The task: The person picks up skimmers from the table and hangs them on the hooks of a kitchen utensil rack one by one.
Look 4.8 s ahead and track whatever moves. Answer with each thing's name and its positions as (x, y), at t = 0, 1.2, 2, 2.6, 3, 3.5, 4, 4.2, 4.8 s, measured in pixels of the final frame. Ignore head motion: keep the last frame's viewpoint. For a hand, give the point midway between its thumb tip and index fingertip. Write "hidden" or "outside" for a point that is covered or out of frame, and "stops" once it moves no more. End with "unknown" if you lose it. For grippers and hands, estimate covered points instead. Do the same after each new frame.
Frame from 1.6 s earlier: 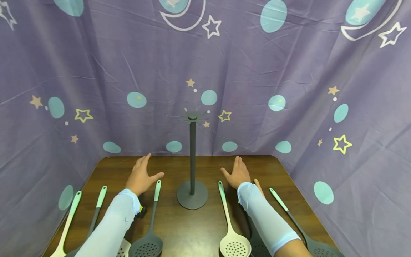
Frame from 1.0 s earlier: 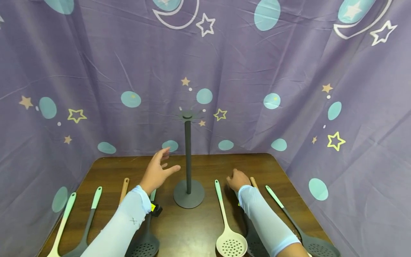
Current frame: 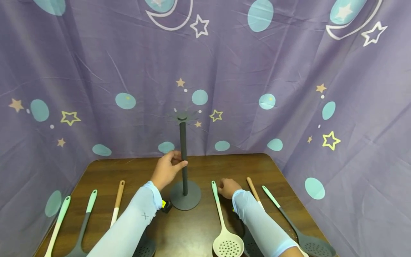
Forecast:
cream skimmer with mint handle: (222, 223) (222, 222) (220, 201) (217, 182) (212, 167) (203, 149) (199, 144) (197, 140) (195, 139)
right hand: (224, 190) (217, 195) (217, 170) (217, 154) (214, 143) (206, 128) (202, 123) (199, 121) (197, 120)

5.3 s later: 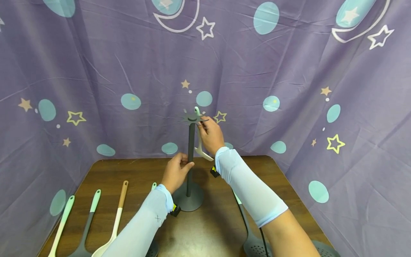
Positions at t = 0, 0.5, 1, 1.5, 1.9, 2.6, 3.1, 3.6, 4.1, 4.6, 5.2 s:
cream skimmer with mint handle: (200, 140) (201, 140) (202, 140) (204, 146) (201, 141) (203, 143) (191, 144) stops
right hand: (200, 120) (200, 121) (201, 122) (202, 123) (201, 126) (198, 137) (206, 152) unknown

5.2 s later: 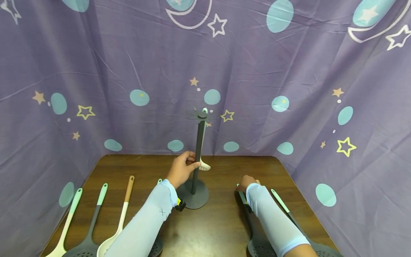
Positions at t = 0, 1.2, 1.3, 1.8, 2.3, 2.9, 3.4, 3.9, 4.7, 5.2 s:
gray skimmer with mint handle: (250, 223) (239, 201) (236, 198) (223, 174) (217, 150) (212, 145) (213, 143) (212, 148) stops
right hand: (244, 190) (228, 167) (225, 164) (220, 144) (222, 123) (219, 116) (218, 115) (214, 121) (224, 137) (251, 155)

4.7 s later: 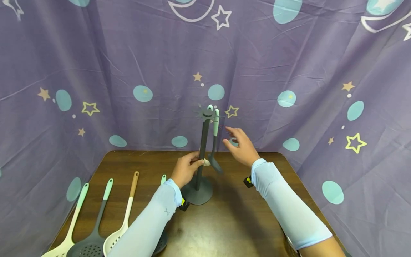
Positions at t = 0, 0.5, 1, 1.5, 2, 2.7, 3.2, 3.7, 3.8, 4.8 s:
white skimmer with wooden handle: hidden (279, 219) (279, 219) (279, 218) (278, 217) (271, 211) (256, 191) (238, 166) (234, 162) (225, 154)
right hand: (228, 134) (256, 152) (271, 171) (271, 191) (271, 193) (263, 183) (250, 160) (242, 142) (241, 139) (230, 131)

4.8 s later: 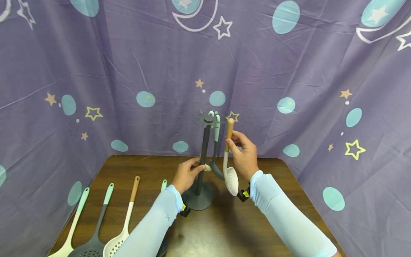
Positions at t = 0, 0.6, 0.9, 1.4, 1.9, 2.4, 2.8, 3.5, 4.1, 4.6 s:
white skimmer with wooden handle: (226, 158) (223, 158) (222, 161) (213, 161) (210, 165) (212, 161) stops
gray skimmer with mint handle: hidden hidden hidden (307, 234) (307, 234) (307, 234) hidden hidden (283, 203) (257, 189)
right hand: (231, 136) (227, 136) (222, 137) (219, 138) (216, 157) (233, 177) (277, 186) unknown

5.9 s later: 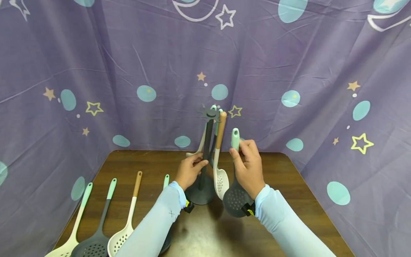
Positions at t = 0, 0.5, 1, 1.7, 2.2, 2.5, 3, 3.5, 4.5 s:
gray skimmer with mint handle: (236, 177) (230, 176) (223, 171) (224, 170) (220, 166) (214, 162) (218, 161) (228, 154) (228, 154)
right hand: (235, 146) (227, 134) (226, 132) (226, 131) (220, 134) (217, 138) (220, 150) (203, 170) (211, 157)

